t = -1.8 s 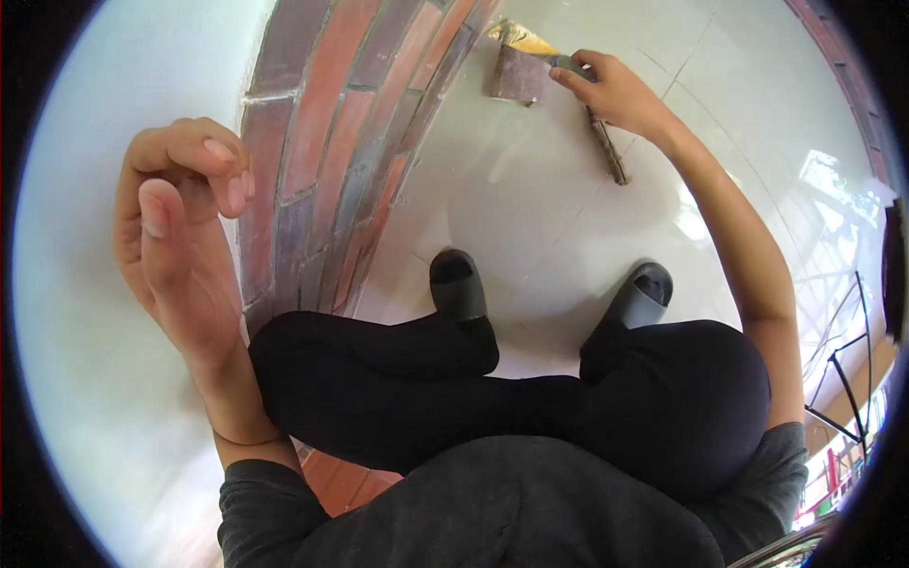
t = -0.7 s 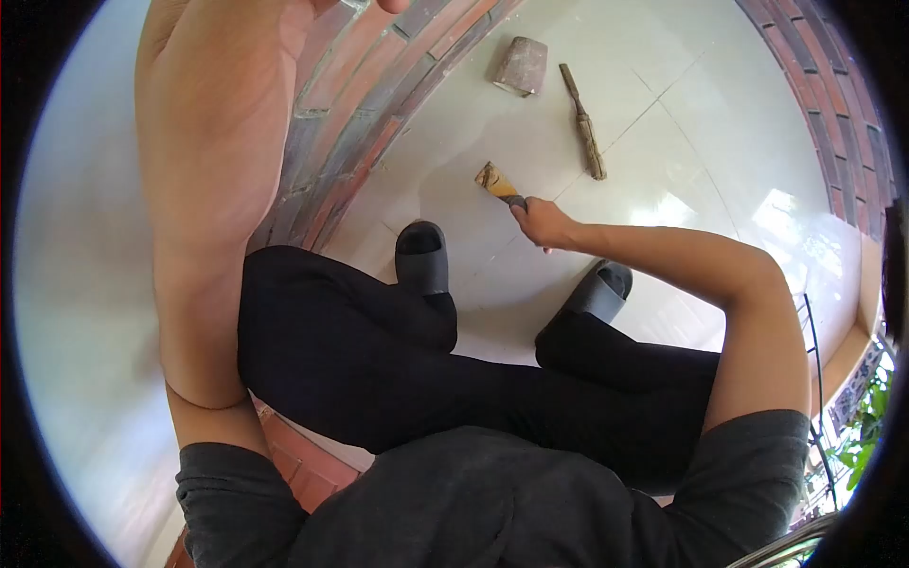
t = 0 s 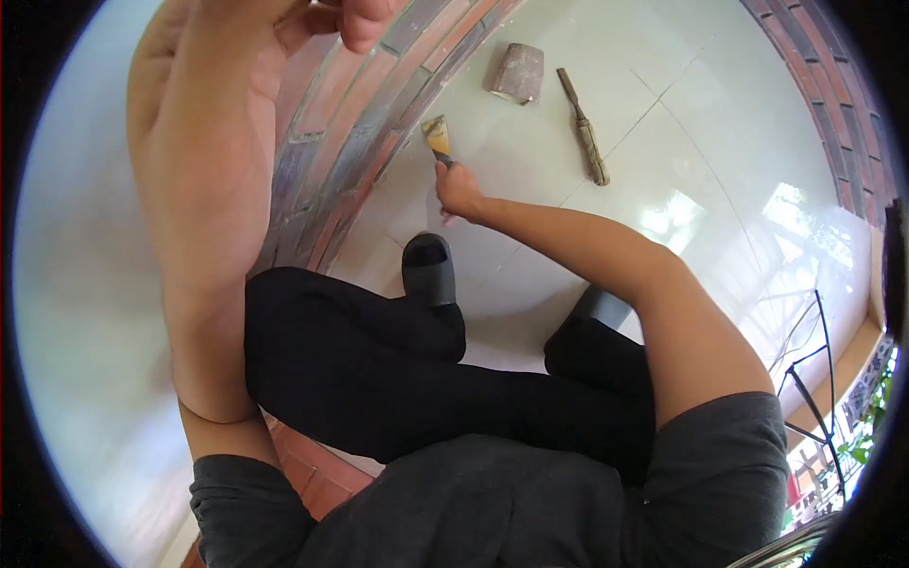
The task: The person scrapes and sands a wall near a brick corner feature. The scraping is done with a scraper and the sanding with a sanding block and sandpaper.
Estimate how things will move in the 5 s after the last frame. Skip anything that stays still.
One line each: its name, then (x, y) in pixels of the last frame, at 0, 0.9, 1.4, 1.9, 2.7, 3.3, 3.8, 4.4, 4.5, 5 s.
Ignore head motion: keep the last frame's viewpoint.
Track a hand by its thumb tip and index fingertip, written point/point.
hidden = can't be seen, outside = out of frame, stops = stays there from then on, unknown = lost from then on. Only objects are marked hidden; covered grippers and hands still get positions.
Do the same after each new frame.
metal scraper with dark handle: (442, 153) (465, 108) (477, 91) (481, 80) (542, 19) (501, 63) (536, 51) (572, 21) (563, 13) (554, 5)
right hand: (437, 163)/(445, 189) (455, 103)/(448, 132) (467, 87)/(456, 119) (471, 78)/(457, 110) (525, 21)/(512, 54) (492, 64)/(483, 95) (540, 60)/(551, 50) (586, 29)/(580, 25) (576, 21)/(570, 20) (577, 16)/(573, 17)

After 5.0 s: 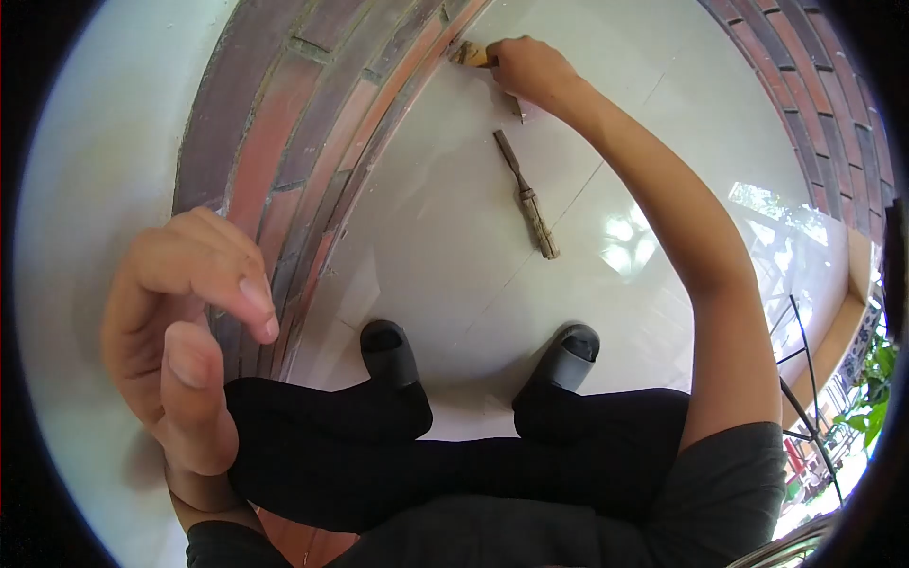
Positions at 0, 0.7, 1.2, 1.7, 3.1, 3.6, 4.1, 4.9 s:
metal scraper with dark handle: (484, 58) (476, 67) (497, 95) (482, 63) (472, 89) (456, 86) (461, 108) (445, 112)
left hand: (170, 336)/(245, 304) (185, 441)/(237, 341) (166, 465)/(228, 380) (217, 498)/(251, 393) outside/(300, 521) outside/(316, 566) unknown
right hand: (512, 69)/(508, 69) (501, 79)/(500, 79) (513, 95)/(508, 95) (503, 72)/(498, 72) (495, 98)/(489, 92) (482, 101)/(476, 96) (484, 116)/(481, 107) (469, 123)/(467, 116)

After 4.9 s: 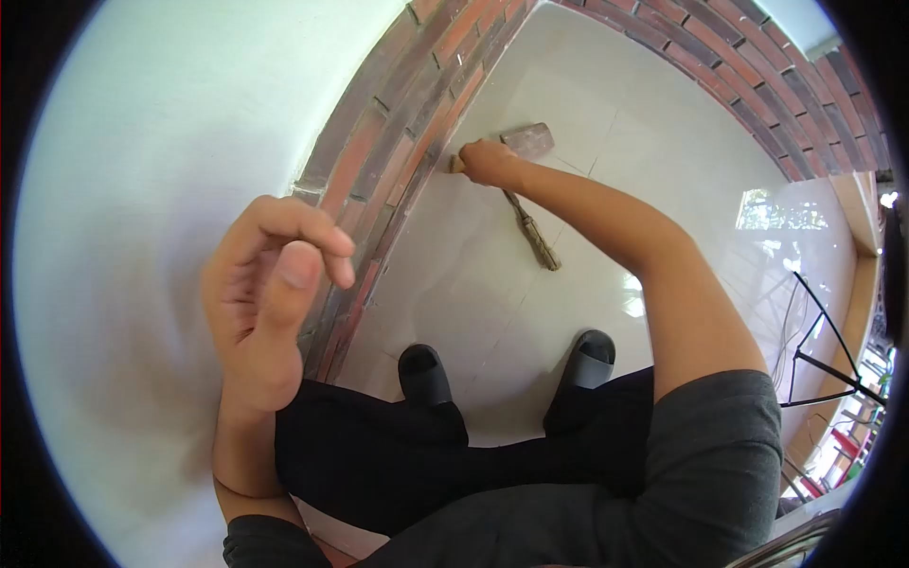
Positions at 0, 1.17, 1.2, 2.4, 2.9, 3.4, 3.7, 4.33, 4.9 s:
metal scraper with dark handle: (459, 163) (445, 174) (448, 178) (449, 195) (442, 186) (433, 189) (432, 177) (461, 127) (459, 133)
left hand: (302, 250)/(332, 246) (306, 234)/(346, 238) (302, 235)/(343, 240) (350, 197)/(376, 216) (381, 190)/(396, 217) (373, 236)/(389, 251) (349, 255)/(366, 264) (365, 205)/(375, 218) (355, 202)/(367, 218)
right hand: (477, 169)/(475, 165) (467, 187)/(464, 184) (471, 189)/(468, 187) (446, 204)/(450, 213) (435, 194)/(434, 214) (425, 203)/(424, 223) (424, 194)/(427, 208) (452, 141)/(459, 144) (461, 139)/(464, 146)

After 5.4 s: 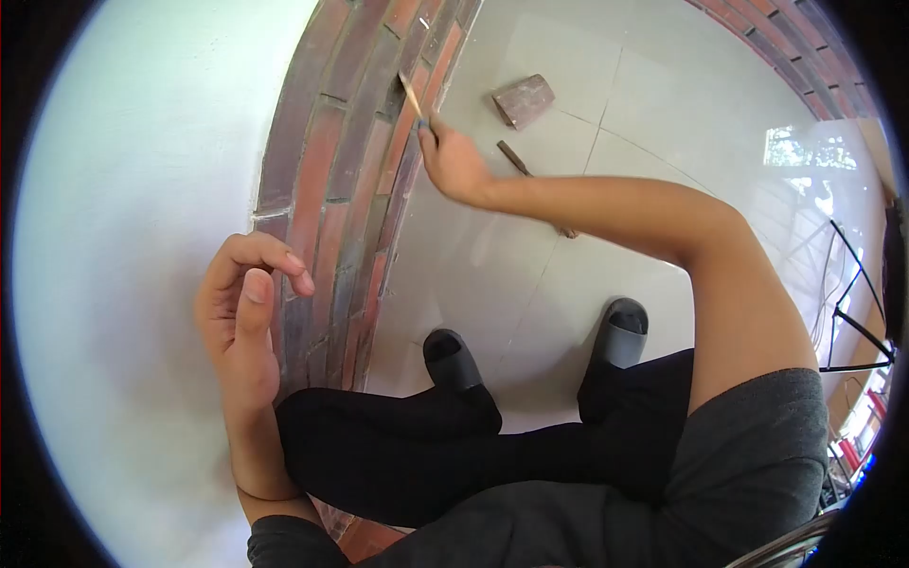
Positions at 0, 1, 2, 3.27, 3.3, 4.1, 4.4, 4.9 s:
metal scraper with dark handle: (419, 115) (439, 72) (447, 49) (443, 49) (443, 50) (449, 28) (457, 23) (453, 31)
left hand: (255, 269)/(290, 268) (268, 266)/(302, 265) (317, 230)/(341, 233) (350, 184)/(368, 193) (351, 185)/(370, 193) (346, 212)/(363, 222) (335, 234)/(356, 238) (338, 220)/(357, 227)
right hand: (425, 128)/(431, 118) (442, 84)/(448, 88) (451, 64)/(453, 67) (449, 64)/(456, 53) (449, 64)/(456, 54) (450, 22)/(452, 46) (455, 14)/(457, 39) (453, 24)/(459, 39)

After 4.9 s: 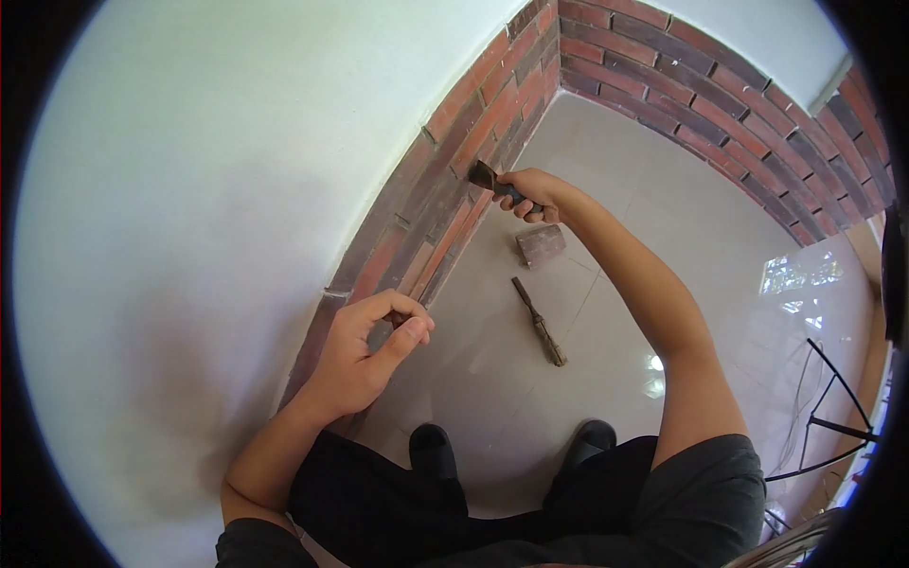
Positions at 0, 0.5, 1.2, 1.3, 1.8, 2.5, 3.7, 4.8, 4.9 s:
metal scraper with dark handle: (500, 187) (495, 188) (494, 193) (491, 193) (496, 189) (494, 189) (588, 219) (478, 154) (479, 152)
left hand: (419, 324)/(425, 330) (438, 337)/(441, 340) (419, 359)/(424, 360) (413, 359)/(419, 361) (415, 363)/(417, 361) (416, 357)/(421, 358) (426, 333)/(430, 339) (372, 401)/(378, 396) (372, 402)/(379, 397)
right hand: (501, 181)/(503, 196) (499, 182)/(495, 199) (495, 186)/(495, 202) (492, 185)/(491, 205) (494, 184)/(494, 201) (496, 189)/(500, 202) (587, 235)/(596, 227) (481, 173)/(494, 188) (478, 175)/(491, 188)

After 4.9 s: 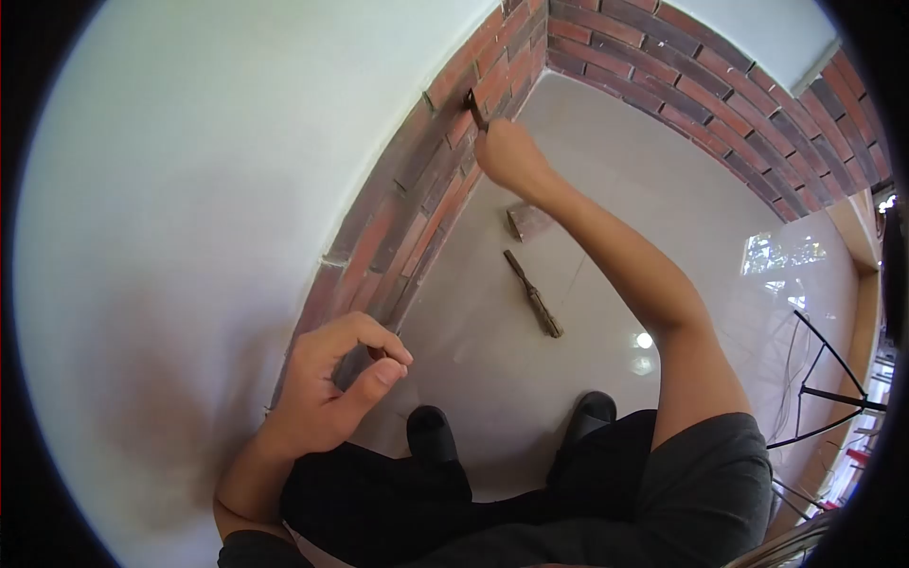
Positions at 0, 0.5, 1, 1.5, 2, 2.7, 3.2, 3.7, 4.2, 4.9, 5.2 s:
metal scraper with dark handle: (479, 118) (472, 128) (481, 121) (484, 123) (470, 130) (474, 128) (478, 122) (487, 105) (479, 114) (475, 130) (473, 135)
left hand: (393, 363)/(398, 358) (420, 339)/(423, 338) (439, 322)/(442, 326) (440, 322)/(443, 325) (429, 333)/(435, 333) (437, 333)/(440, 335) stops
right hand: (478, 140)/(490, 154) (482, 158)/(489, 161) (485, 152)/(490, 158) (486, 151)/(496, 160) (478, 160)/(483, 160) (483, 159)/(488, 150) (487, 152)/(492, 147) (490, 139)/(494, 135) (488, 144)/(493, 142) (485, 163)/(490, 160) (485, 165)/(488, 163)

